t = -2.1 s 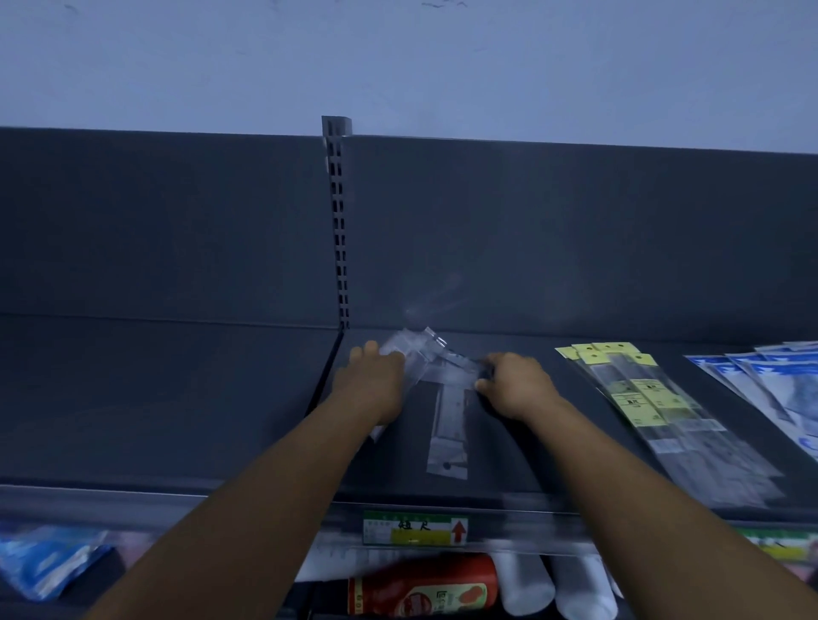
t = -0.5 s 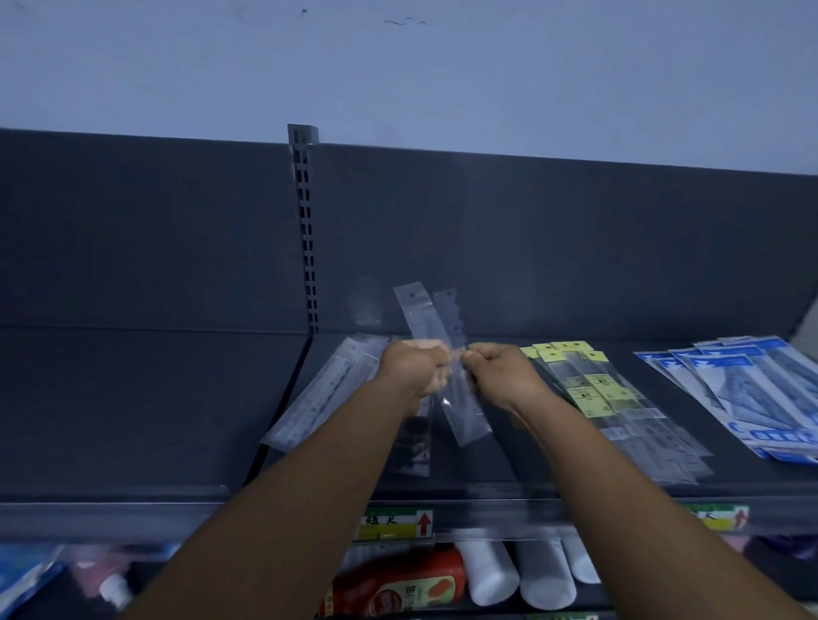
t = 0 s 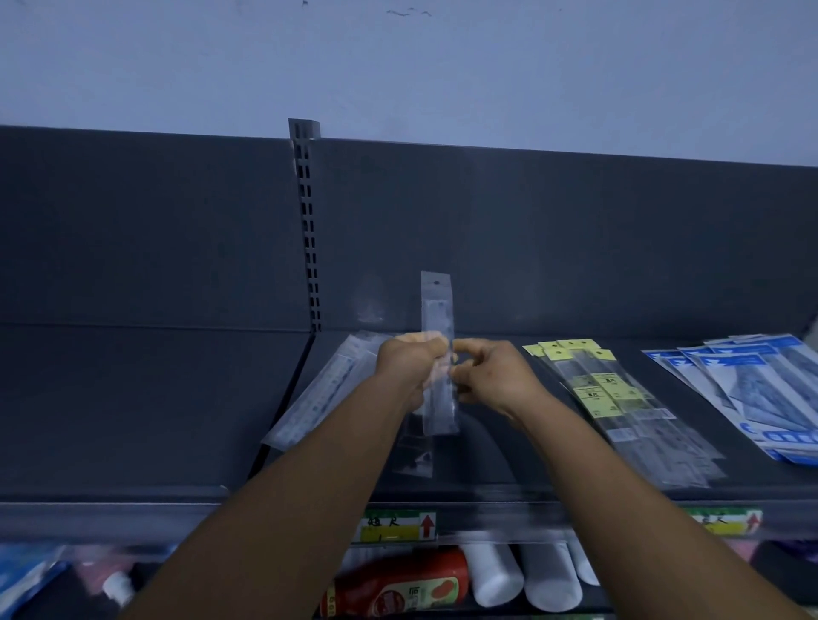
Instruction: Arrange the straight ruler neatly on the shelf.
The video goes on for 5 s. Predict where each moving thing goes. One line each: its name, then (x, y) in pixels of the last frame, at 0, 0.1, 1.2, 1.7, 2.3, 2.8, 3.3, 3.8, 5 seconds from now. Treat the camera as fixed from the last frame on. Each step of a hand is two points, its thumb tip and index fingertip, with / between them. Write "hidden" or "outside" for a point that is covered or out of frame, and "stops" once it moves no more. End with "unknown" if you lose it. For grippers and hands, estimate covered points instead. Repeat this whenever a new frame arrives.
bunch of short rulers in clear sleeves: (327, 389) (327, 389) (350, 398) (351, 390) (352, 410) (352, 410) (363, 397) (364, 397) (414, 372)
short ruler in clear sleeve: (438, 353) (436, 351) (367, 376) hidden hidden hidden hidden hidden hidden
short ruler in clear sleeve: (417, 441) (417, 441) (421, 402) (419, 397) (441, 354) (398, 317) hidden hidden hidden
left hand: (447, 346)/(447, 344) (443, 342)/(442, 342) (355, 375)/(350, 374) (359, 380)/(355, 370) (427, 320)/(459, 282) (392, 323)/(393, 330) (384, 372)/(347, 367) (367, 385)/(348, 392) (407, 373)/(404, 348)
right hand: (452, 371)/(438, 353) (443, 361)/(433, 355) (415, 411)/(427, 393) (431, 423)/(448, 419) (450, 366)/(455, 366) (419, 329)/(469, 285) (385, 374)/(394, 368) (376, 404)/(391, 409) (433, 372)/(430, 336)

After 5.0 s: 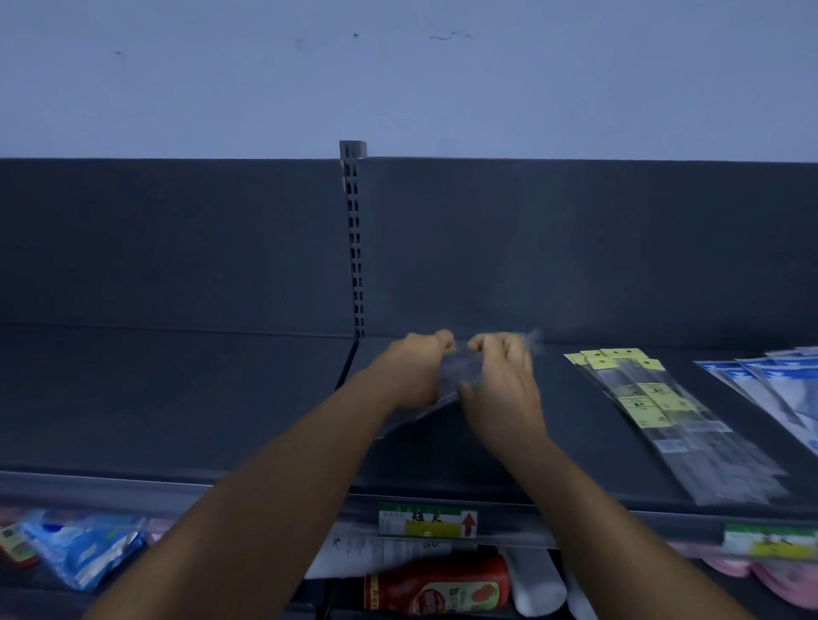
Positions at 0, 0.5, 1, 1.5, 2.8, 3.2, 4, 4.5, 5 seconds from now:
bunch of short rulers in clear sleeves: (455, 375) (459, 387) (451, 287) (430, 321) (444, 319) (443, 317) (453, 322) (441, 379) (433, 356)
left hand: (446, 377)/(444, 353) (427, 414)/(436, 381) (447, 343)/(450, 317) (439, 343)/(440, 317) (465, 344)/(458, 307) (449, 350)/(444, 317) (425, 358)/(439, 318) (421, 396)/(430, 353) (413, 365)/(425, 344)
right hand: (472, 376)/(469, 342) (455, 399)/(453, 360) (445, 335)/(444, 307) (437, 333)/(432, 304) (419, 289)/(430, 216) (454, 330)/(442, 295) (462, 331)/(459, 295) (442, 387)/(429, 358) (437, 363)/(428, 346)

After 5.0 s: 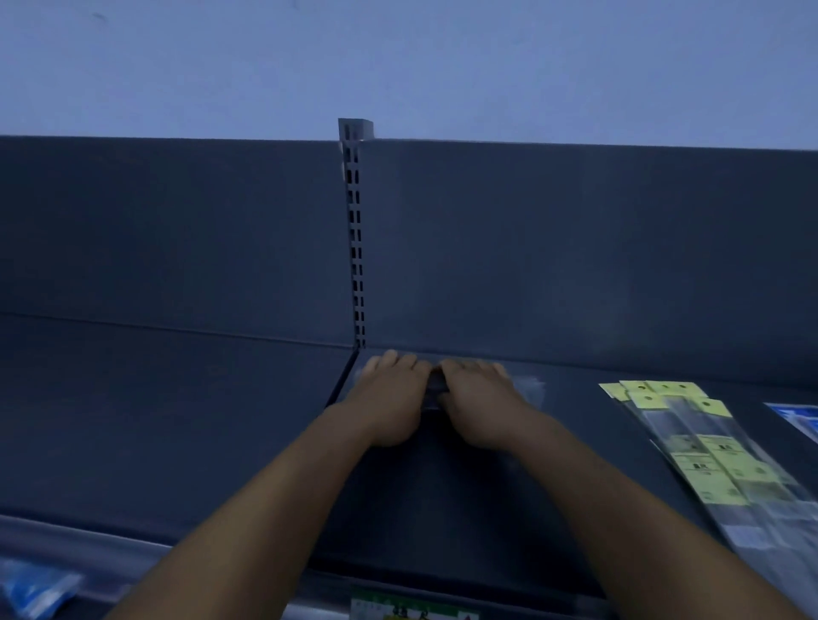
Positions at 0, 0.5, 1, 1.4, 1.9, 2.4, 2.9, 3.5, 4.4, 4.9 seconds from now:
bunch of short rulers in clear sleeves: (438, 389) (443, 357) (445, 369) (442, 380) (448, 394) (447, 404) (445, 415) (441, 430) (440, 443) (436, 444)
left hand: (416, 392)/(432, 365) (422, 360)/(429, 344) (436, 362)/(436, 355) (435, 377)/(435, 353) (433, 401)/(433, 367) (430, 426)/(431, 385) (427, 451)/(428, 402) (428, 491)/(422, 430) (424, 470)/(420, 412) (425, 432)/(421, 387)
right hand: (445, 391)/(436, 368) (443, 350)/(437, 337) (439, 362)/(438, 356) (440, 376)/(441, 354) (441, 402)/(448, 369) (442, 427)/(447, 387) (437, 449)/(445, 404) (435, 483)/(443, 428) (432, 473)/(447, 419) (434, 435)/(450, 398)

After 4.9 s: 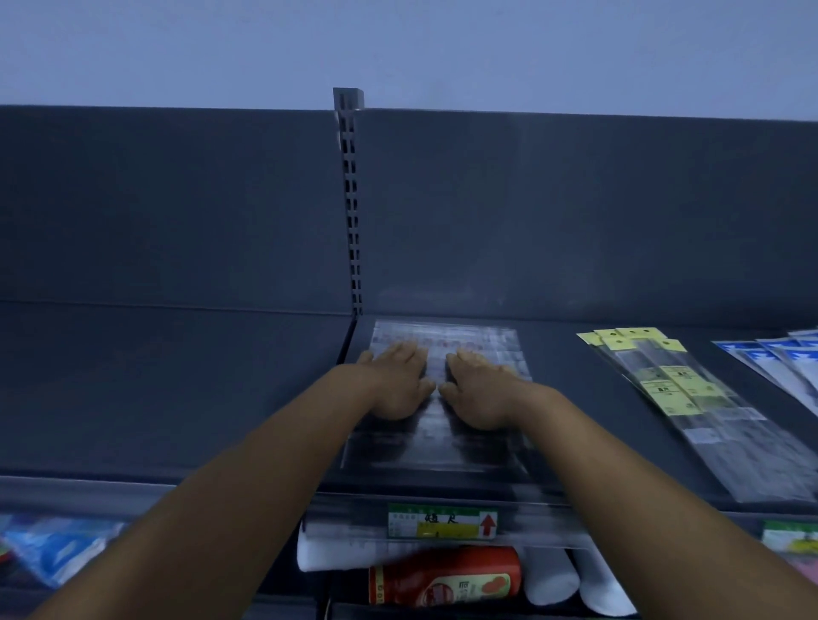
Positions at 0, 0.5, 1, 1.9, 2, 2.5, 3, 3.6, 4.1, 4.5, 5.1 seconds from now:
bunch of long rulers with yellow labels: (698, 409) (698, 409) (698, 409) (698, 409) (698, 409) (698, 409) (659, 403) (655, 399) (668, 401) (681, 368) (707, 310)
left hand: (432, 379)/(423, 343) (432, 359)/(424, 330) (436, 371)/(426, 340) (440, 429)/(433, 378) (441, 428)/(435, 380) (526, 398)/(517, 357) (712, 420)/(677, 397) (708, 409)/(689, 423) (705, 426)/(664, 370) (711, 391)/(664, 325) (738, 356)/(737, 303)
right hand: (440, 382)/(450, 351) (440, 356)/(450, 329) (442, 372)/(450, 342) (443, 428)/(455, 375) (442, 429)/(454, 376) (527, 394)/(526, 352) (704, 417)/(696, 388) (703, 401)/(692, 359) (691, 416)/(730, 419) (706, 384)/(725, 375) (728, 378)/(763, 308)

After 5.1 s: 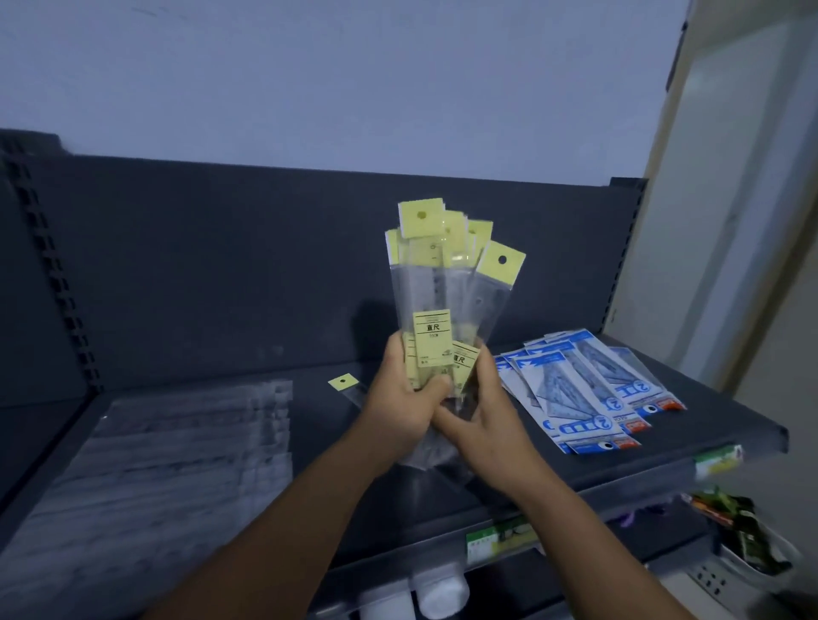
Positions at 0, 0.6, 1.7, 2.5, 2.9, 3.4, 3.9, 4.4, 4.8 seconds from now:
bunch of long rulers with yellow labels: (438, 339) (373, 339) (389, 356) (449, 325) (444, 346) (426, 341) (431, 343) (418, 362) (418, 422)
single long ruler with yellow label: (364, 401) (433, 457) hidden hidden hidden hidden hidden hidden hidden
left hand: (440, 381)/(433, 335) (392, 364)/(375, 337) (405, 379)/(398, 348) (457, 361)/(452, 316) (457, 351)/(435, 302) (433, 360)/(430, 322) (431, 356)/(429, 318) (402, 381)/(409, 325) (410, 424)/(415, 397)
right hand: (426, 406)/(444, 338) (414, 409)/(437, 360) (429, 379)/(417, 371) (456, 350)/(450, 310) (449, 331)/(456, 287) (454, 353)/(446, 319) (437, 357)/(429, 318) (458, 382)/(422, 341) (448, 429)/(428, 386)

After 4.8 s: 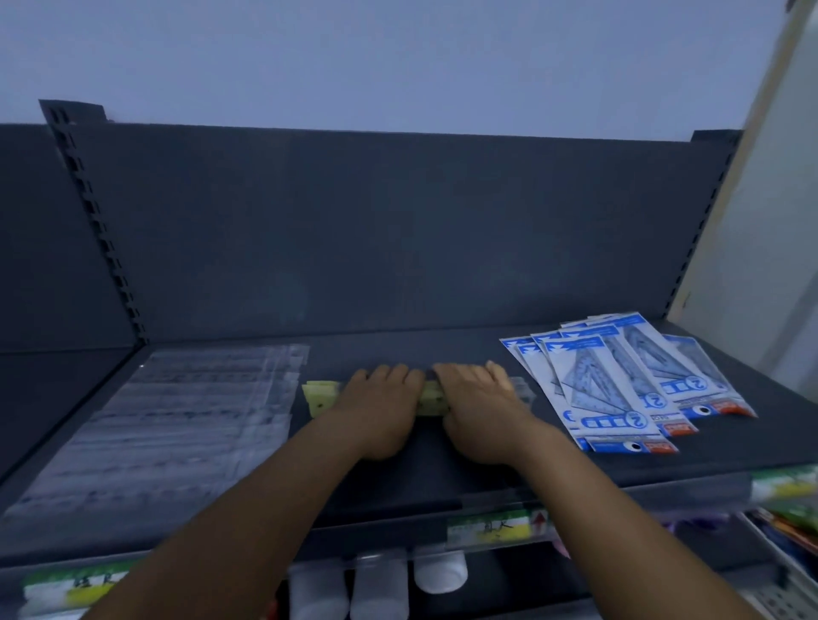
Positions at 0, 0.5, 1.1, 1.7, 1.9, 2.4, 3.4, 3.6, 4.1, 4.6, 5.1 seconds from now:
bunch of long rulers with yellow labels: (424, 398) (409, 389) (413, 360) (411, 339) (410, 339) (409, 351) (418, 372) (419, 376) (421, 386) (425, 400) (424, 408)
left hand: (412, 399)/(422, 371) (417, 388)/(419, 367) (399, 363)/(412, 332) (397, 342)/(407, 320) (407, 336)/(404, 310) (407, 346)/(401, 329) (425, 391)/(414, 358) (427, 399)/(420, 365) (435, 419)/(433, 381) (442, 435)/(430, 390) (451, 455)/(438, 403)
right hand: (451, 407)/(436, 361) (480, 389)/(488, 348) (439, 350)/(426, 339) (432, 331)/(418, 320) (429, 333)/(417, 312) (427, 340)/(420, 326) (442, 382)/(435, 354) (445, 391)/(439, 360) (444, 405)/(438, 374) (450, 431)/(445, 386) (446, 452)/(458, 416)

